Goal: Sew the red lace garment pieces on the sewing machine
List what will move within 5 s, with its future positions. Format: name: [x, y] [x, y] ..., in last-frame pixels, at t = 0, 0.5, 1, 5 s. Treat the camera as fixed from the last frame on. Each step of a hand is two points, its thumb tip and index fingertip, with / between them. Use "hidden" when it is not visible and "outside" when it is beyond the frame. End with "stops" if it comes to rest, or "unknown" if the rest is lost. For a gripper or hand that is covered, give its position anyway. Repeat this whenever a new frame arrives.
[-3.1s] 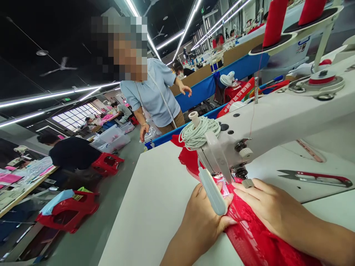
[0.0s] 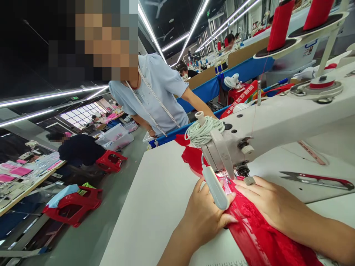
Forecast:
red lace garment piece: [255, 229] [242, 189] [251, 225] [262, 233]
left hand: [243, 223]/[235, 197] [245, 214]/[227, 210] [241, 214]/[235, 202] [253, 238]/[238, 204]

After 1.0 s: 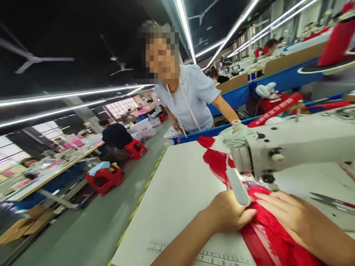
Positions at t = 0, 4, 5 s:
red lace garment piece: [267, 229] [277, 238] [281, 238]
left hand: [258, 216]/[253, 206] [268, 238]/[256, 208] [266, 231]/[258, 204]

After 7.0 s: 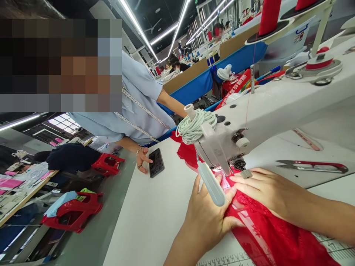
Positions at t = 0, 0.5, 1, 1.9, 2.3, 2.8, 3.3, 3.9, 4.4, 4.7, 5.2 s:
red lace garment piece: [263, 223] [263, 223] [261, 222] [262, 223] [261, 224] [261, 224] [262, 223] [259, 222] [240, 198] [252, 211] [276, 239]
left hand: [251, 230]/[235, 188] [259, 236]/[234, 190] [253, 231]/[233, 190] [257, 234]/[234, 191] [257, 229]/[232, 189] [260, 233]/[233, 190] [254, 224]/[231, 187] [243, 210]/[232, 192] [202, 161]/[198, 156] [203, 180]/[208, 174] [248, 246]/[247, 260]
right hand: [248, 193]/[237, 193] [249, 195]/[242, 200] [249, 193]/[242, 199] [250, 197]/[237, 194] [250, 191]/[241, 197] [250, 191]/[242, 198] [248, 192]/[238, 194] [258, 190]/[237, 191] [255, 182]/[240, 183] unknown

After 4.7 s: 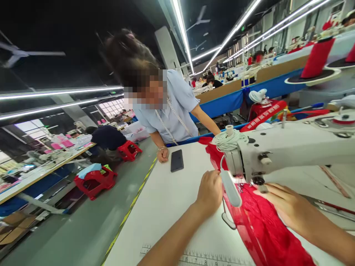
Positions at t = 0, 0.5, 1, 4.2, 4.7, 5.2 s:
red lace garment piece: [263, 227] [282, 254] [270, 236] [268, 234] [266, 231] [263, 230]
left hand: [219, 187]/[225, 183] [254, 247]/[250, 260] [253, 249]/[253, 246] [244, 206]/[245, 217] [240, 210]/[248, 204] [240, 208]/[246, 207]

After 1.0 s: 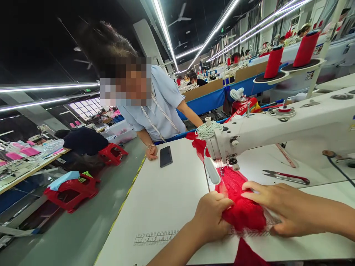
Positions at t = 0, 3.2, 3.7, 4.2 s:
left hand: [230, 215]/[229, 213] [223, 184]/[224, 194] [220, 188]/[226, 183] [220, 186]/[224, 185]

